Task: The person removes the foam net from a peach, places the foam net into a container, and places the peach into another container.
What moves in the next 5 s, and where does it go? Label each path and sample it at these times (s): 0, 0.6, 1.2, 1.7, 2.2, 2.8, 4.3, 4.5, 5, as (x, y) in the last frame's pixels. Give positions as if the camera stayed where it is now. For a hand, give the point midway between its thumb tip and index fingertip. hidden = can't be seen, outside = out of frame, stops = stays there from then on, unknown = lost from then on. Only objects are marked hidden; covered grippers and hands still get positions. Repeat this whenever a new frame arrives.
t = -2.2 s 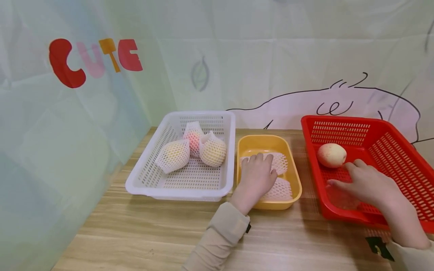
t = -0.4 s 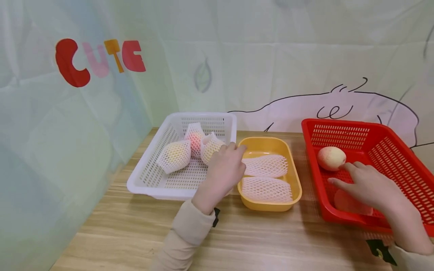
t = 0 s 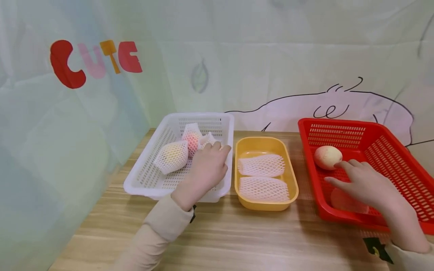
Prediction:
large yellow peach: (209, 147) (209, 147) (209, 147) (209, 147) (209, 147) (219, 154) (215, 145) (219, 141) (238, 146)
white foam net: (208, 142) (208, 142) (208, 142) (208, 142) (208, 142) (223, 153) (230, 146) (238, 142) hidden
left hand: (218, 156) (211, 155) (209, 147) (208, 149) (212, 154) (213, 154) (205, 144) (206, 141) (220, 146)
right hand: (319, 174) (312, 174) (309, 175) (310, 176) (311, 176) (311, 177) (311, 174) (310, 173) (302, 171)

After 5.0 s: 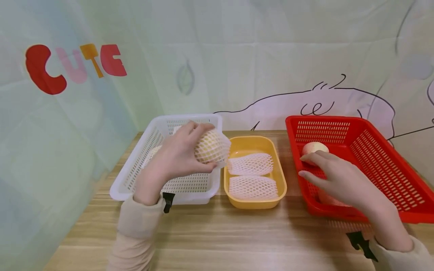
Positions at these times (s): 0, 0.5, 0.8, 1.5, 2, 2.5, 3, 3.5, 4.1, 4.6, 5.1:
large yellow peach: (209, 148) (226, 158) (237, 163) (247, 167) (250, 168) (256, 167) (258, 168) (260, 171) (260, 173) (261, 175) (263, 175)
white foam net: (212, 148) (230, 158) (242, 163) (251, 168) (254, 168) (257, 166) (259, 167) (259, 170) stops
left hand: (207, 147) (227, 158) (236, 162) (245, 164) (246, 163) (238, 161) (238, 160) (236, 158) (235, 157) (232, 155) (230, 154)
right hand: (289, 169) (255, 183) (255, 174) (256, 169) (257, 166) (262, 162) (262, 164) (261, 165) (260, 165) stops

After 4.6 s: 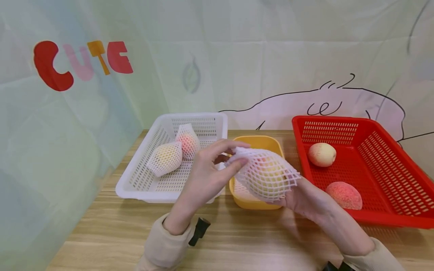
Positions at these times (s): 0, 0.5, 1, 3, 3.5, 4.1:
large yellow peach: (269, 176) (270, 176) (274, 172) hidden (356, 150) (363, 163)
white foam net: (264, 173) (264, 171) (262, 165) (264, 155) (264, 159) (267, 169)
left hand: (239, 155) (236, 154) (232, 145) (234, 144) (232, 147) (241, 158)

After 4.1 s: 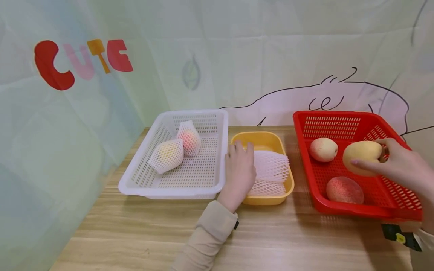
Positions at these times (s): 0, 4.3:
large yellow peach: (364, 158) (384, 184)
white foam net: (268, 166) (260, 170)
left hand: (242, 155) (227, 151)
right hand: (354, 154) (359, 164)

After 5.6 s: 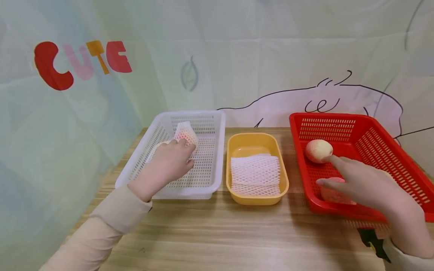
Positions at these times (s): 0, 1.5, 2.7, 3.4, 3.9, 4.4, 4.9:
pink and yellow peach: (160, 150) (167, 153) (168, 152) (179, 147) (198, 144) (210, 139) (218, 136)
white foam net: (157, 151) (167, 157) (168, 156) (178, 151) (199, 146) (212, 141) (220, 136)
left hand: (184, 155) (171, 149) (169, 149) (179, 142) (198, 141) (207, 140) (216, 135)
right hand: (309, 170) (283, 181) stops

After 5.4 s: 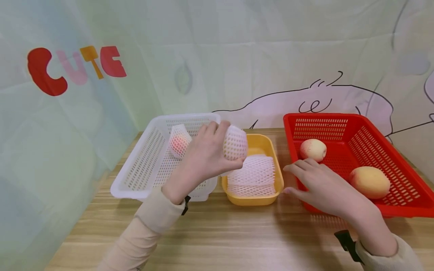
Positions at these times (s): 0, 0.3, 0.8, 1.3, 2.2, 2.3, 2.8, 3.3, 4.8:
pink and yellow peach: (231, 145) (234, 146) (238, 148) (243, 151) (243, 151) (243, 150) (242, 149) (243, 152) (242, 161)
white foam net: (232, 147) (235, 149) (238, 153) (243, 157) (243, 154) (242, 153) (241, 152) (239, 152) (235, 157)
left hand: (226, 143) (229, 142) (232, 144) (234, 146) (232, 143) (231, 142) (228, 142) (228, 140) (217, 141)
right hand: (275, 182) (274, 183) (266, 186) (254, 197) (258, 181) (257, 180) (253, 181) (250, 179) (242, 178)

